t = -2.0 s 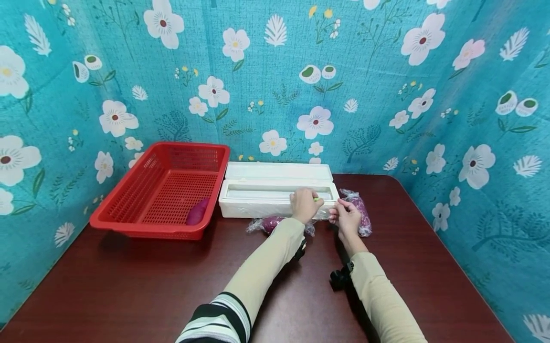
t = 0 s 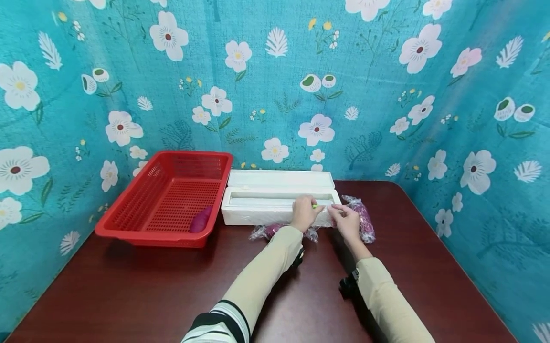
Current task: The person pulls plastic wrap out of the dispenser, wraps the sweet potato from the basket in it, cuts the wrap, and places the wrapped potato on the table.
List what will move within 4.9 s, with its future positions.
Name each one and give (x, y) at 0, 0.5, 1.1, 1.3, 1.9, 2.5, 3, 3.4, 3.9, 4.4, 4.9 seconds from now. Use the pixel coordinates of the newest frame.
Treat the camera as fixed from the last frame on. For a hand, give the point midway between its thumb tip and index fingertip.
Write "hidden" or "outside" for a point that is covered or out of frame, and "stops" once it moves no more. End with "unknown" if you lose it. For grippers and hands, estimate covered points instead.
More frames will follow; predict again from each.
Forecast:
green slide cutter: (315, 206) (315, 206) (313, 206) (299, 205) (284, 205) (261, 205) (253, 205) (253, 205) hidden hidden hidden
left hand: (326, 207) (323, 206) (319, 206) (307, 206) (294, 205) (270, 203) (261, 202) (260, 202) (249, 200) (245, 202) (250, 202)

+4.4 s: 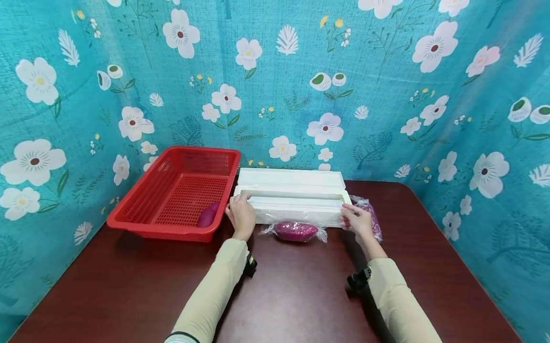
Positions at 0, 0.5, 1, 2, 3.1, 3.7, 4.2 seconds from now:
wrapped purple sweet potato: (296, 231) (296, 231) (296, 231) (297, 231) (296, 242) stops
left hand: (252, 199) (257, 199) (278, 211) (286, 228) (288, 240) stops
right hand: (348, 208) (347, 205) (350, 206) (316, 230) (315, 241) (317, 239) (316, 244)

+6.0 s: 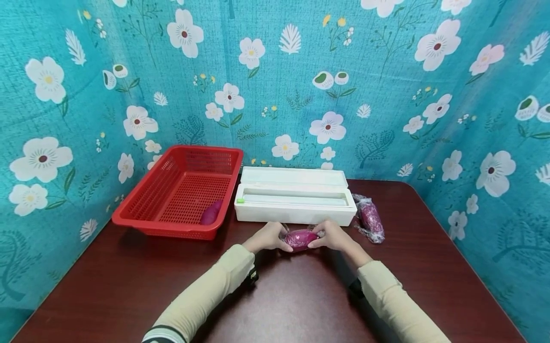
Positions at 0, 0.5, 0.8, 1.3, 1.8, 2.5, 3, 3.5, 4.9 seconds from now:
wrapped purple sweet potato: (301, 239) (302, 240) (302, 241) (304, 241) (319, 230) (372, 198) (367, 203) (364, 208) (361, 212)
left hand: (295, 248) (296, 241) (297, 243) (299, 236) (295, 230) (298, 244) (300, 246) stops
right hand: (315, 243) (316, 242) (317, 245) (317, 244) (335, 237) (385, 205) (377, 209) (373, 215) (368, 216)

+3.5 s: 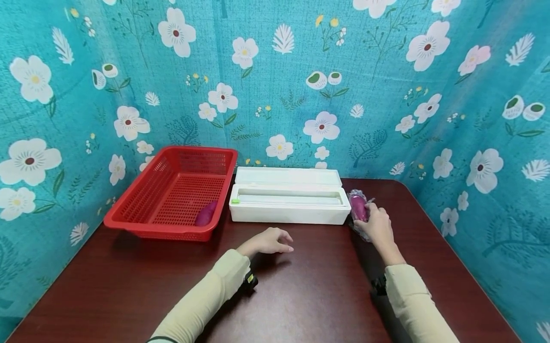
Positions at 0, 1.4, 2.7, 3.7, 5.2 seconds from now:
wrapped purple sweet potato: (358, 207) (355, 210) (356, 221) stops
left hand: (297, 247) (297, 249) (274, 199) (264, 203) (264, 195)
right hand: (367, 214) (362, 214) (343, 199) (334, 203) (337, 195)

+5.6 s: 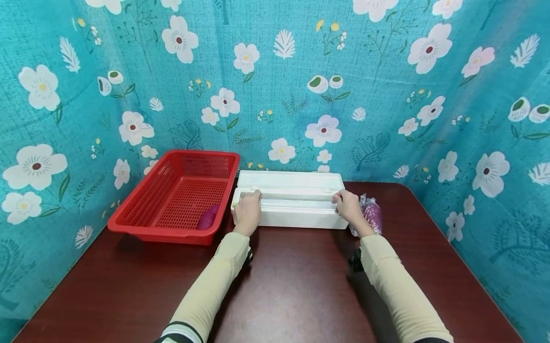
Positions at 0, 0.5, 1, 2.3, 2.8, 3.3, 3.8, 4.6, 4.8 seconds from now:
sheet of clear plastic wrap: (297, 199) (296, 200) (296, 199) (296, 193) (297, 189) (298, 185) (298, 181) (300, 174) (300, 172)
left hand: (266, 197) (264, 198) (264, 196) (262, 182) (263, 172) (264, 164) (264, 157) (263, 143) (263, 140)
right hand: (339, 198) (339, 198) (340, 196) (342, 183) (347, 175) (349, 169) (352, 162) (355, 146) (357, 142)

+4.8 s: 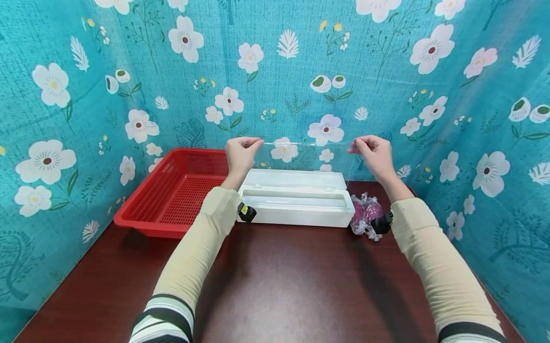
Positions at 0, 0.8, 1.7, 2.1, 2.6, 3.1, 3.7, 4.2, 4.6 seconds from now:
sheet of clear plastic wrap: (302, 170) (302, 169) (304, 174) (306, 191) (307, 207) (302, 242) (298, 254) stops
left hand: (266, 138) (265, 138) (266, 147) (264, 175) (262, 207) (259, 250) (251, 259) (259, 278) (256, 285)
right hand: (359, 141) (366, 136) (380, 144) (389, 173) (384, 204) (371, 256) (352, 280) (346, 290) (347, 287)

